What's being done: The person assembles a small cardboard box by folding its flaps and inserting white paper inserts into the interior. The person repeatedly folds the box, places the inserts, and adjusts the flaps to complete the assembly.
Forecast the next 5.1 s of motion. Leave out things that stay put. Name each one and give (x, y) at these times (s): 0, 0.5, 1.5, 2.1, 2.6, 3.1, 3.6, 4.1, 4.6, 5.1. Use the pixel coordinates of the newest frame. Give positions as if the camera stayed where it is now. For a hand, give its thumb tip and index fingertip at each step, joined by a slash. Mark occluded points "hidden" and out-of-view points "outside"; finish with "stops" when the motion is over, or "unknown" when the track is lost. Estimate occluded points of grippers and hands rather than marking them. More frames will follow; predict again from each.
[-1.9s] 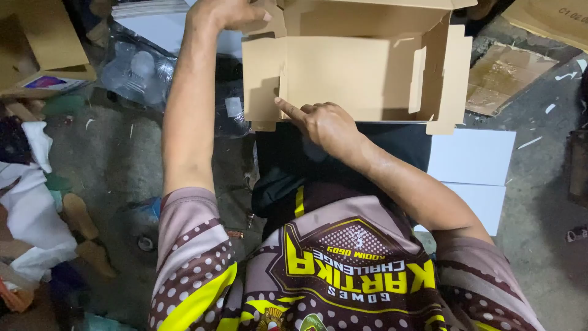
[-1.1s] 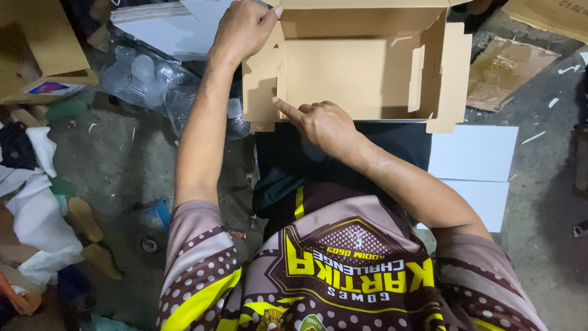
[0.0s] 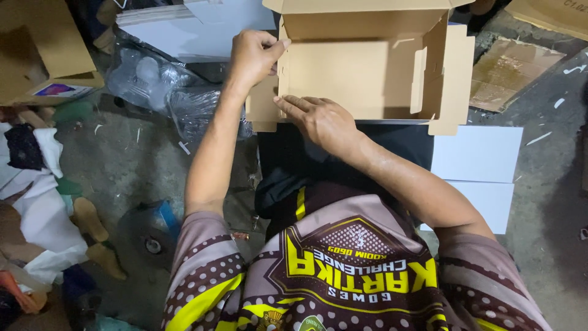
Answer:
left hand: (289, 40)/(279, 60) (288, 43)/(276, 61) (273, 13)/(258, 33) (273, 17)/(260, 37) (275, 28)/(277, 36) (285, 37)/(285, 41) (283, 57)/(285, 57) (288, 65)/(285, 65) (290, 86)/(287, 86) (287, 86)/(287, 90)
right hand: (288, 119)/(277, 99) (277, 129)/(277, 91) (281, 120)/(273, 92) (283, 118)/(274, 92) (285, 116)/(277, 90) (275, 96)/(305, 106) (278, 95)/(303, 103) (292, 101)/(298, 112) (291, 106)/(297, 113) (289, 115)/(297, 109)

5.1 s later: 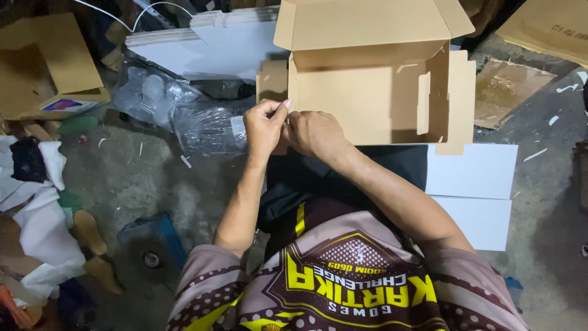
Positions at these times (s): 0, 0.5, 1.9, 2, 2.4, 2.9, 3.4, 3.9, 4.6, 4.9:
brown and white folding cardboard box: (367, 90) (366, 88) (371, 91) (367, 93) (366, 92) (365, 92) (362, 87) (360, 92) stops
left hand: (288, 104)/(288, 108) (289, 104)/(289, 109) (292, 73)/(289, 60) (288, 74)/(287, 63) (288, 73)/(286, 67) (288, 75)/(293, 79) (283, 53)/(285, 39) (287, 52)/(289, 47) (279, 60)/(279, 53) (275, 79)/(276, 90)
right hand: (290, 131)/(298, 126) (294, 127)/(297, 121) (308, 143)/(309, 135) (353, 105)/(352, 98) (471, 49)/(440, 35) (469, 55)/(447, 40) (466, 59)/(439, 40) (463, 59)/(436, 40) (431, 69)/(438, 48) (432, 70)/(439, 47)

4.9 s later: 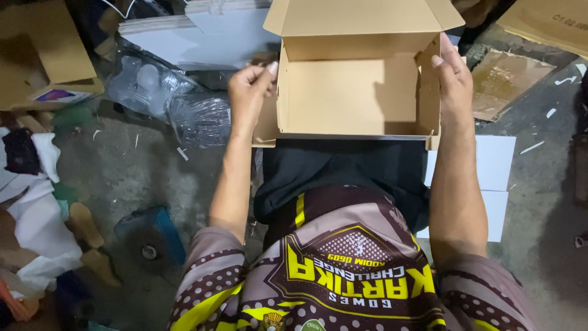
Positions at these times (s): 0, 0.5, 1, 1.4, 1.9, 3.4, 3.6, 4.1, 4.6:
brown and white folding cardboard box: (359, 85) (359, 85) (356, 87) (356, 88) (354, 87) (385, 73) (408, 73) (388, 91) (365, 92)
left hand: (274, 68)/(275, 79) (285, 83)/(276, 96) (283, 92)/(280, 80) (284, 92)/(277, 80) (280, 92)/(278, 78) (356, 117)/(338, 100) (359, 76)/(345, 61) (336, 45)/(329, 54) (321, 44)/(309, 65)
right hand: (435, 60)/(442, 36) (433, 60)/(442, 36) (484, 57)/(483, 38) (459, 95)/(462, 88) (463, 95)/(459, 88) (488, 71)/(472, 81) (510, 87)/(492, 83) (441, 129)/(439, 116) (412, 118)/(407, 108)

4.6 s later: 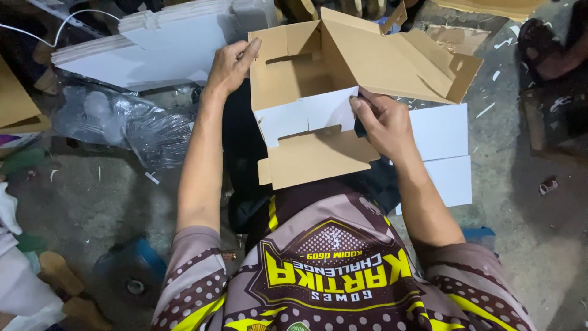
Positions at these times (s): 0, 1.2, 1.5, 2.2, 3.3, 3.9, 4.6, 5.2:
brown and white folding cardboard box: (311, 85) (313, 83) (313, 82) (314, 78) (313, 79) (319, 70) stops
left hand: (257, 42)/(252, 65) (301, 95)/(308, 92) (305, 100)/(305, 101) (306, 94)/(304, 94) (305, 88)/(304, 88) (305, 82)/(305, 82) (306, 81)/(313, 76) (310, 83)/(317, 82)
right hand: (358, 102)/(353, 94) (339, 148)/(351, 126) (328, 113)/(346, 75) (308, 158)/(313, 157) (269, 157)/(274, 156) (319, 146)/(296, 132) (366, 110)/(377, 93) (356, 101)/(355, 91)

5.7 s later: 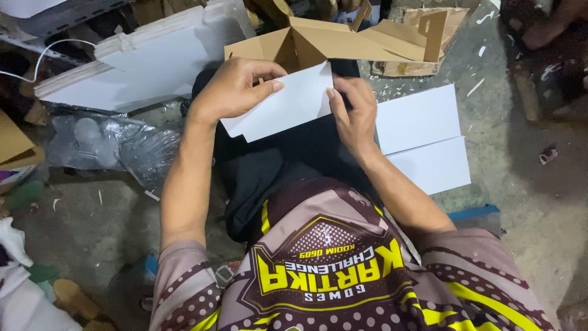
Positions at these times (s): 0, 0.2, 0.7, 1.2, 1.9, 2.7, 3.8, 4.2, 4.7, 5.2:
brown and white folding cardboard box: (285, 68) (282, 69) (269, 74) (265, 76) (267, 75) (271, 74) (279, 77) stops
left hand: (280, 84)/(287, 82) (279, 84)/(286, 78) (213, 77)/(220, 69) (239, 137)/(215, 121) (237, 116)/(228, 111) (236, 124)/(221, 116) (242, 150)/(240, 144) (241, 143)/(240, 140) (239, 140)/(239, 138) (237, 136)/(236, 137)
right hand: (331, 90)/(330, 84) (322, 90)/(324, 77) (297, 75)/(291, 58) (296, 74)/(288, 61) (298, 76)/(291, 63) (309, 108)/(306, 96) (344, 117)/(342, 104) (342, 109)/(337, 104) (340, 106)/(337, 103) (338, 104)/(335, 103)

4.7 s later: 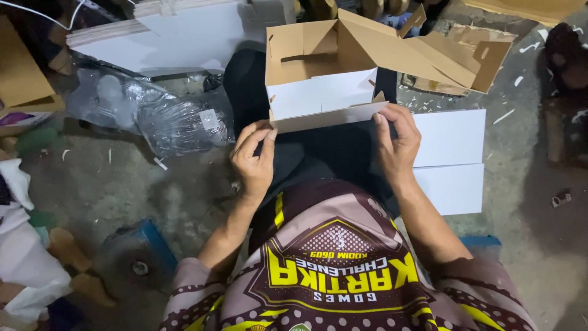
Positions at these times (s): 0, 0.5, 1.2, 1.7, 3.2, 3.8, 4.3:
brown and white folding cardboard box: (324, 74) (324, 74) (324, 61) (323, 60) stops
left hand: (273, 130)/(274, 129) (272, 126)/(270, 126) (265, 90)/(263, 74) (267, 79)/(266, 72) (269, 82)/(272, 57) (269, 80)/(260, 68) (268, 80)/(261, 69)
right hand: (379, 114)/(377, 111) (378, 112)/(375, 110) (376, 80)/(384, 55) (381, 66)/(375, 59) (373, 61)/(365, 43) (373, 44)/(389, 39) (368, 48)/(373, 38)

